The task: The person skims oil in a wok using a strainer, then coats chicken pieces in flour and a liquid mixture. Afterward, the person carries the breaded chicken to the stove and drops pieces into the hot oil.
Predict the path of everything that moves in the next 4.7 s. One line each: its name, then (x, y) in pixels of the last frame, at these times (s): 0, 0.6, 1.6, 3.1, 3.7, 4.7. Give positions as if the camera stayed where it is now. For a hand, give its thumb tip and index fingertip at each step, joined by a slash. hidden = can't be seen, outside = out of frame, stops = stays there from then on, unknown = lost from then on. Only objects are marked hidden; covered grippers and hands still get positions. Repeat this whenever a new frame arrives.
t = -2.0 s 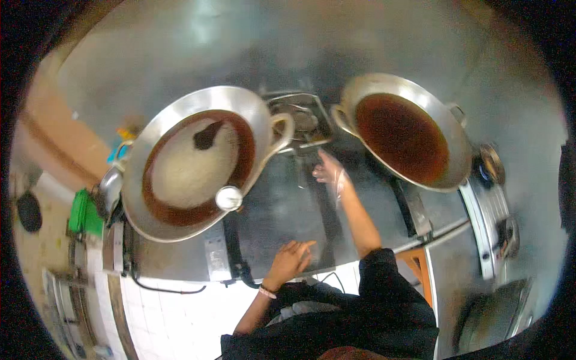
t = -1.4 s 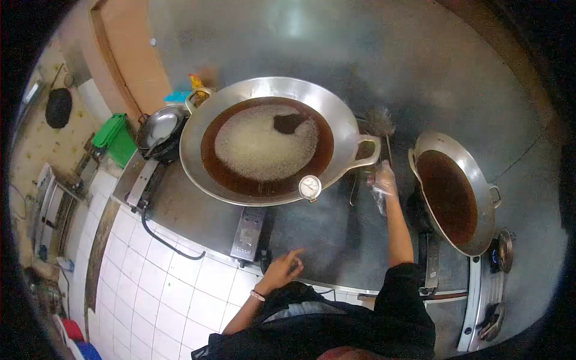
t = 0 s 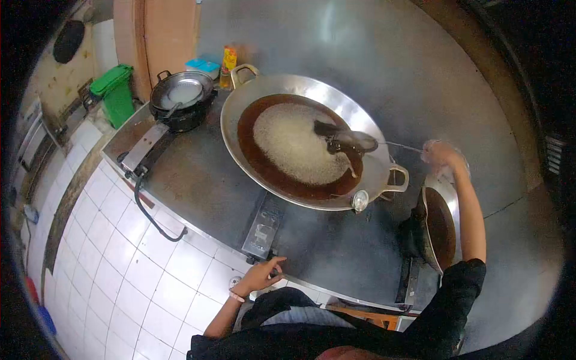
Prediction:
wire mesh strainer: (358, 141) (321, 129) (273, 134) (271, 148) (374, 126) (387, 179)
left hand: (284, 278)/(285, 259) (254, 273)/(252, 263) (245, 258)/(250, 262) (254, 263)/(247, 258) (251, 258)/(250, 260) (251, 298)/(246, 295)
right hand: (425, 156)/(427, 153) (372, 159)/(373, 154) (359, 169)/(359, 167) (364, 184)/(364, 182) (415, 200)/(415, 201) (382, 204)/(378, 203)

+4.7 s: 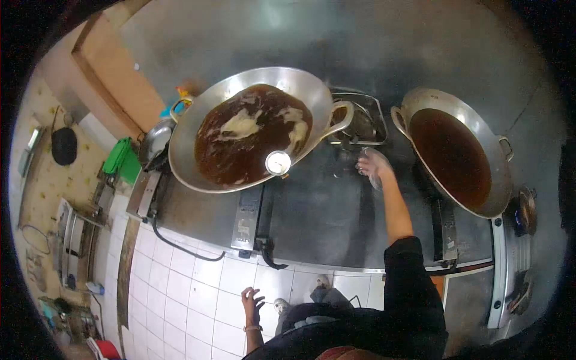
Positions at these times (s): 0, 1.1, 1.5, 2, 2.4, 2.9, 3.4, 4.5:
left hand: (252, 290)/(250, 288) (249, 321)/(250, 319) outside outside outside unknown
right hand: (366, 151)/(363, 153) (358, 151)/(356, 148) (206, 297)/(205, 291) outside unknown

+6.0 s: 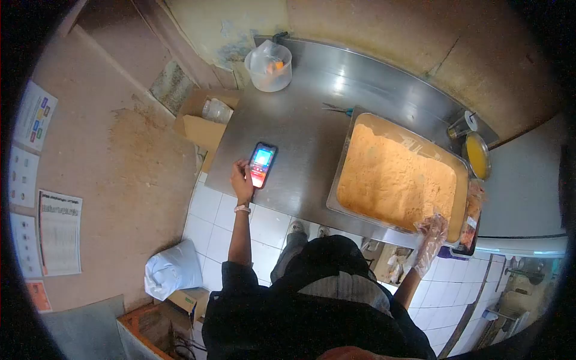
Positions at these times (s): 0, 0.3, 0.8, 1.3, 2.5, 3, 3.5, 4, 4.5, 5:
nearly empty clear plastic bag: (476, 191) (476, 191) (476, 191) (476, 191) (474, 186) (470, 189) (487, 191) (500, 192) (500, 192) (479, 189)
raw chicken piece: hidden hidden hidden hidden hidden hidden hidden (420, 167) (397, 167) (397, 167)
left hand: (247, 166)/(243, 160) (247, 166)/(245, 161) (248, 167)/(245, 161) (248, 165)/(244, 159) (427, 187)/(425, 174) (417, 192)/(415, 181) (397, 192)/(395, 181) (367, 194)/(364, 184) (353, 187)/(350, 179) (475, 192)/(479, 180)
right hand: (436, 221)/(437, 216) (435, 220)/(435, 217) (431, 227)/(434, 220) (439, 217)/(439, 212) (471, 190)/(470, 190) (462, 192)/(463, 192) (495, 190)/(496, 192) (426, 154)/(417, 153) (481, 184)/(480, 180) (466, 184)/(467, 179)

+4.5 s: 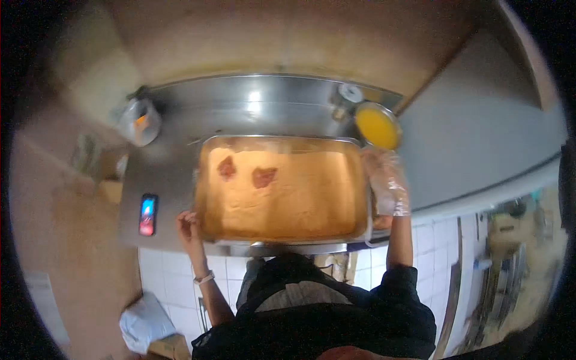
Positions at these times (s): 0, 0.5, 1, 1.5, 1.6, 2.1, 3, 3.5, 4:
nearly empty clear plastic bag: (373, 159) (380, 164) (383, 168) (390, 168) (395, 170) (383, 169) (445, 214) (356, 265) (341, 262)
labelled bag of raw chicken: (383, 219) (383, 219) (383, 219) (383, 219) (383, 219) (383, 219) (383, 219) (383, 219) (368, 202)
raw chicken piece: hidden hidden hidden hidden (383, 167) (390, 161) (245, 158) stops
left hand: (194, 218)/(190, 211) (359, 173)/(360, 157) (358, 180)/(358, 166) (371, 179)/(374, 162) (369, 181)/(373, 163) (362, 172)/(358, 165) (406, 228)/(403, 225) (401, 245)/(411, 228) (385, 170)/(383, 164)
right hand: (365, 160)/(364, 156) (370, 163)/(371, 157) (373, 170)/(374, 169) (394, 171)/(393, 168) (407, 173)/(407, 168) (396, 174)/(391, 155) (437, 236)/(448, 228) (360, 279)/(362, 278) (403, 254)/(404, 252)

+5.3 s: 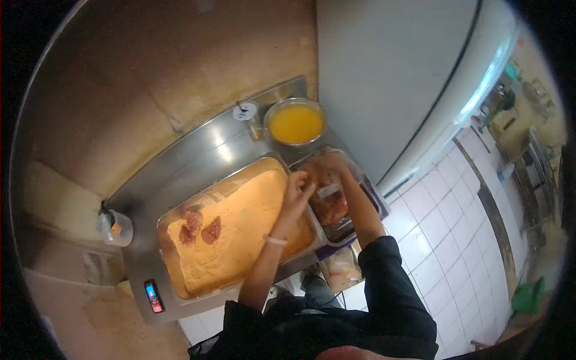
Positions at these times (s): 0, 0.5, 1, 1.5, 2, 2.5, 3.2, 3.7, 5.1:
labelled bag of raw chicken: (328, 192) (337, 202) (340, 195) (343, 200) (335, 183) (337, 200) (333, 193) (295, 202) (295, 202)
raw chicken piece: hidden hidden hidden hidden hidden hidden hidden (368, 191) (219, 247)
raw chicken piece: hidden hidden hidden hidden hidden hidden hidden (387, 183) (230, 266)
left hand: (311, 184)/(305, 172) (339, 222)/(331, 205) (347, 257)/(352, 235) (348, 244)/(351, 238) (346, 247)/(351, 236) (343, 249)/(349, 238) (345, 247)/(352, 236) (340, 273)/(349, 257) (175, 276)/(165, 272)
right hand: (313, 163)/(321, 154) (322, 171)/(323, 166) (341, 166)/(345, 158) (345, 175)/(344, 168) (365, 173)/(358, 173) (357, 230)/(359, 211) (353, 216)/(354, 205) (366, 192)/(368, 182) (340, 217)/(339, 202)

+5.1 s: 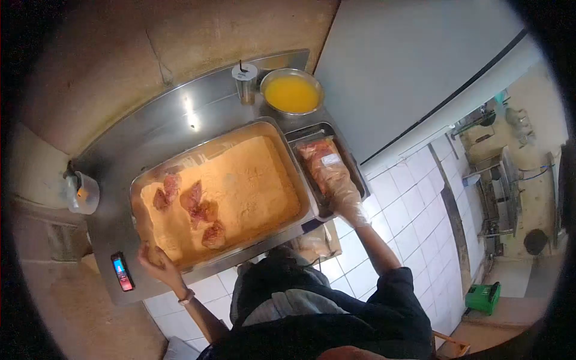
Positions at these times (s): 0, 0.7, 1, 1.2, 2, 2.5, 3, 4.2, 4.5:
labelled bag of raw chicken: (324, 165) (324, 165) (324, 165) (324, 165) (324, 165) (324, 165) (324, 165) (324, 154) (312, 159)
raw chicken piece: hidden hidden (348, 177) (277, 173) (212, 173) stops
raw chicken piece with pale skin: hidden hidden (354, 207) (287, 203) (219, 203) (219, 203) (219, 203) (219, 203) hidden
left hand: (155, 249)/(144, 245) (145, 271)/(137, 268) (145, 273)/(137, 270) (148, 268)/(139, 264) (151, 263)/(143, 259) (154, 261)/(149, 257) (162, 251)/(156, 247) (311, 143)/(313, 132) (280, 142)/(282, 119)
right hand: (330, 191)/(331, 176) (333, 185)/(329, 173) (344, 207)/(343, 198) (279, 215)/(270, 199) (328, 171)/(332, 162) (316, 162)/(313, 157) (322, 168)/(321, 161) (353, 183)/(352, 182) (327, 177)/(330, 172)

